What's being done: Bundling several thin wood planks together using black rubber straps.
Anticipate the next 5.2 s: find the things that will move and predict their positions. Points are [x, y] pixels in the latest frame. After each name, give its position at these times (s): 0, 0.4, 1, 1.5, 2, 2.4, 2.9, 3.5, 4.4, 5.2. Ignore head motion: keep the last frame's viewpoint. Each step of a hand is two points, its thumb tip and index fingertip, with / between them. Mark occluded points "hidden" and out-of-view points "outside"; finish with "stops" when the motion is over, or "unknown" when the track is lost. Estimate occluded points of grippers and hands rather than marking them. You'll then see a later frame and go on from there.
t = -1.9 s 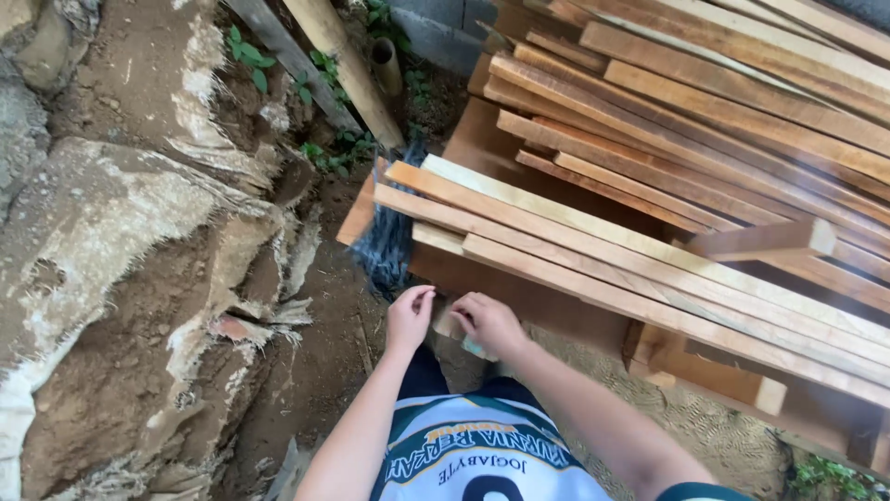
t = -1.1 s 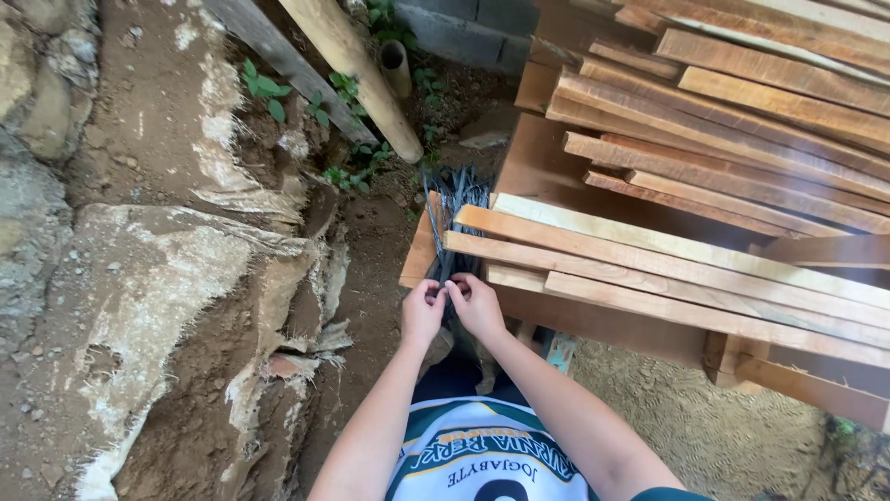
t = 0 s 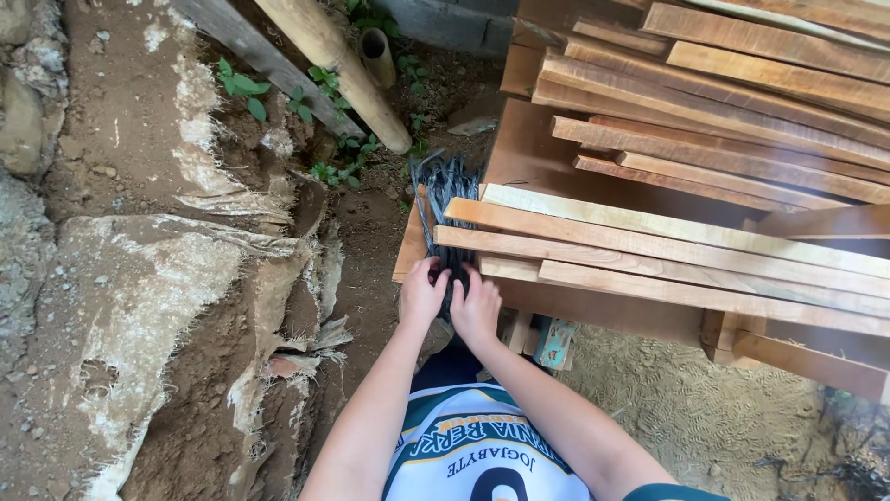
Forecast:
black rubber strap: hidden hidden hidden [433, 272] [377, 244] [558, 211] [652, 190] [728, 279] [707, 290] [692, 356]
left hand: [448, 273]/[440, 261] [462, 276]/[438, 254] [455, 274]/[440, 255] [458, 270]/[445, 256] [456, 273]/[443, 258] [459, 274]/[440, 250] [477, 276]/[436, 252] [570, 299]/[578, 282] [624, 307]/[618, 297] [709, 351]/[703, 357]
right hand: [456, 284]/[465, 269] [464, 274]/[473, 284] [456, 276]/[464, 285] [457, 306]/[433, 291] [433, 262]/[393, 235] [557, 202]/[549, 190] [661, 198]/[648, 193] [673, 207]/[663, 224] [677, 218]/[678, 221] [744, 253]/[725, 233]

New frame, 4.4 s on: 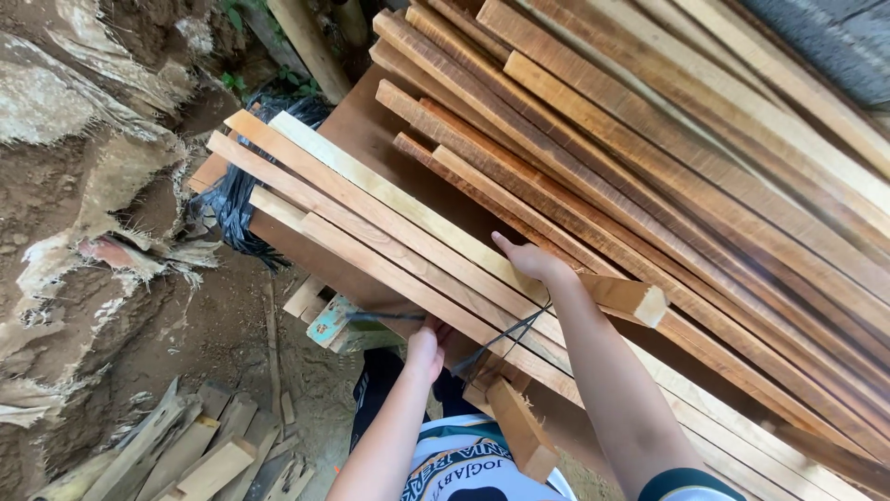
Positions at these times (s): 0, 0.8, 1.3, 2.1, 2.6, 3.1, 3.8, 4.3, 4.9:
black rubber strap: [512, 328] [461, 385] [437, 364] [407, 321] [452, 372] [490, 347] [508, 316] [523, 262] [483, 257]
left hand: [431, 314]/[439, 307] [478, 386]/[475, 391] [455, 364]/[416, 346] [445, 346]/[444, 333] [433, 395]/[422, 416] [510, 365]/[481, 362] [528, 269]/[530, 272] [501, 314]/[497, 292] [502, 283]/[497, 286]
right hand: [491, 235]/[518, 252] [554, 303]/[545, 276] [547, 302]/[535, 294] [545, 296]/[534, 289] [550, 293]/[540, 287] [553, 288]/[542, 280] [569, 283]/[555, 265] [558, 247]/[542, 254] [507, 276]/[495, 272]

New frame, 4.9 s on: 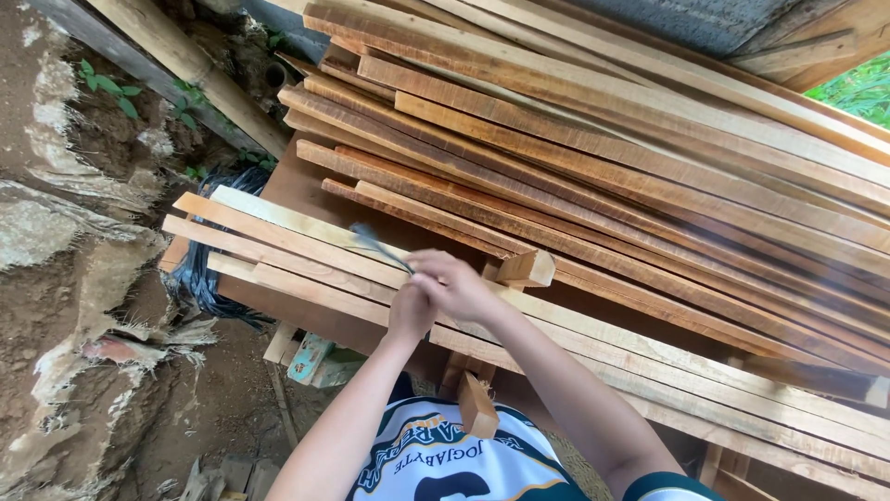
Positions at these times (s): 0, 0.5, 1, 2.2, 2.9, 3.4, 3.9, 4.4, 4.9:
black rubber strap: [403, 267] [436, 283] [458, 230] [449, 287] [426, 279] [438, 281] [443, 281] [446, 310] [454, 301]
left hand: [434, 286]/[434, 290] [443, 287]/[442, 271] [455, 291]/[453, 287] [435, 344]/[434, 335] [449, 282]/[447, 279] [439, 273]/[452, 280] [447, 289]/[445, 274] [467, 263]/[467, 258] [482, 249]/[480, 242]
right hand: [415, 277]/[407, 277] [453, 268]/[448, 265] [460, 240]/[449, 245] [460, 256]/[455, 263] [412, 280]/[403, 248] [502, 241]/[456, 234] [457, 266]/[455, 267] [458, 289]/[453, 291] [468, 267]/[467, 276]

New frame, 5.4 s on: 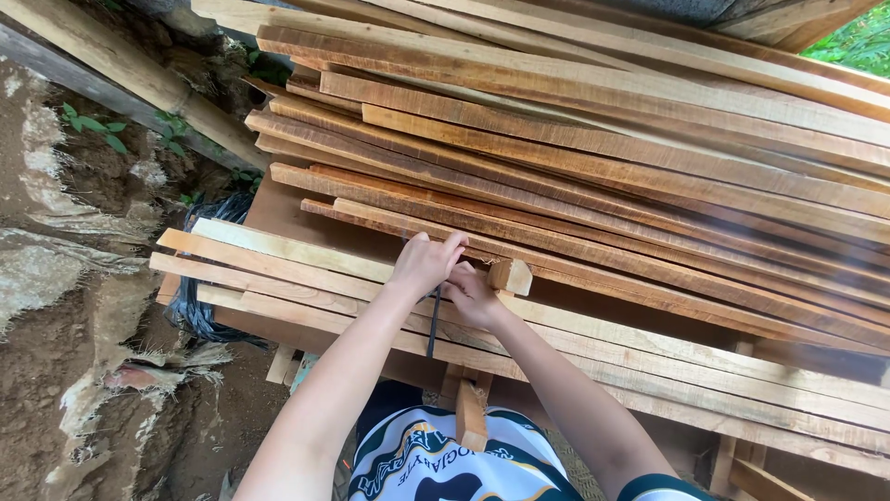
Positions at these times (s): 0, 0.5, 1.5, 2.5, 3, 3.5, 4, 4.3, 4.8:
left hand: [459, 250]/[460, 241] [457, 248]/[458, 241] [444, 301]/[441, 295] [457, 298]/[454, 293] [442, 256]/[438, 273] [446, 282]/[445, 293] [437, 287]/[440, 301] [429, 283]/[431, 298] [430, 284]/[432, 300]
right hand: [444, 287]/[438, 290] [436, 286]/[432, 287] [446, 268]/[440, 276] [440, 279]/[437, 284] [447, 266]/[449, 286] [444, 258]/[445, 252] [450, 286]/[444, 291] [445, 293]/[438, 285] [442, 293]/[430, 278]

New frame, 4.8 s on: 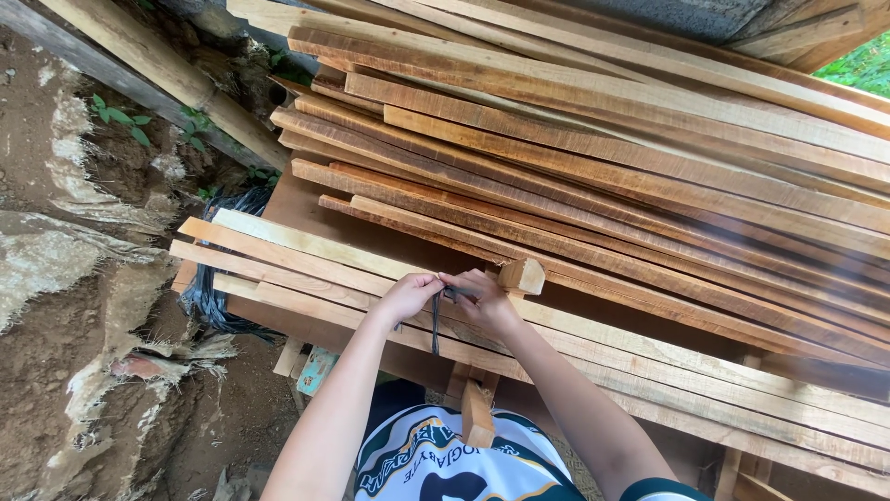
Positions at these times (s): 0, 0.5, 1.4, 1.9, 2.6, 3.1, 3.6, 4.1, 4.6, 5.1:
black rubber strap: [438, 298] [446, 295] [447, 295] [453, 293] [455, 289] [454, 297] [460, 281] [461, 271] [456, 284] [456, 281]
left hand: [442, 285]/[443, 300] [447, 281]/[449, 296] [443, 279]/[445, 298] [454, 279]/[450, 288] [446, 317]/[448, 343] [443, 262]/[458, 268] [459, 287]/[451, 294] stops
right hand: [453, 294]/[443, 278] [458, 271]/[450, 275] [455, 290]/[448, 273] [468, 258]/[455, 266] [462, 248]/[454, 260] [465, 256]/[461, 270] [469, 249]/[457, 262] [456, 271]/[464, 281] [473, 234]/[461, 247] [481, 220]/[466, 232]

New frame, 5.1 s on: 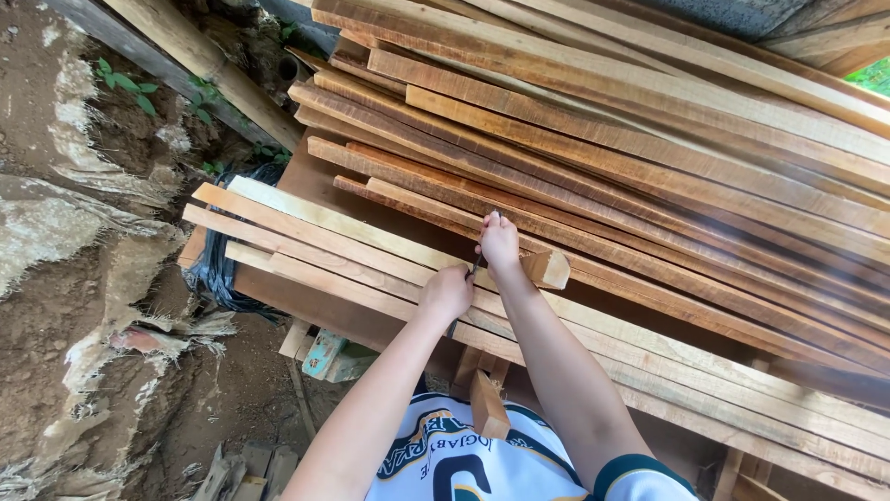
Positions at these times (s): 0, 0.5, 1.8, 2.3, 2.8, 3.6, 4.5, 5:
black rubber strap: [471, 271] [483, 263] [460, 276] [460, 281] [458, 297] [460, 292] stops
left hand: [471, 279]/[467, 282] [464, 280]/[463, 285] [458, 282]/[457, 294] [461, 289]/[457, 307] [463, 282]/[459, 296] stops
right hand: [498, 212]/[483, 223] [468, 261]/[493, 238] [462, 251]/[456, 261] [460, 259]/[456, 268] [469, 270]/[468, 279] [461, 274]/[467, 271] [470, 275]/[466, 282] [465, 267]/[465, 272]

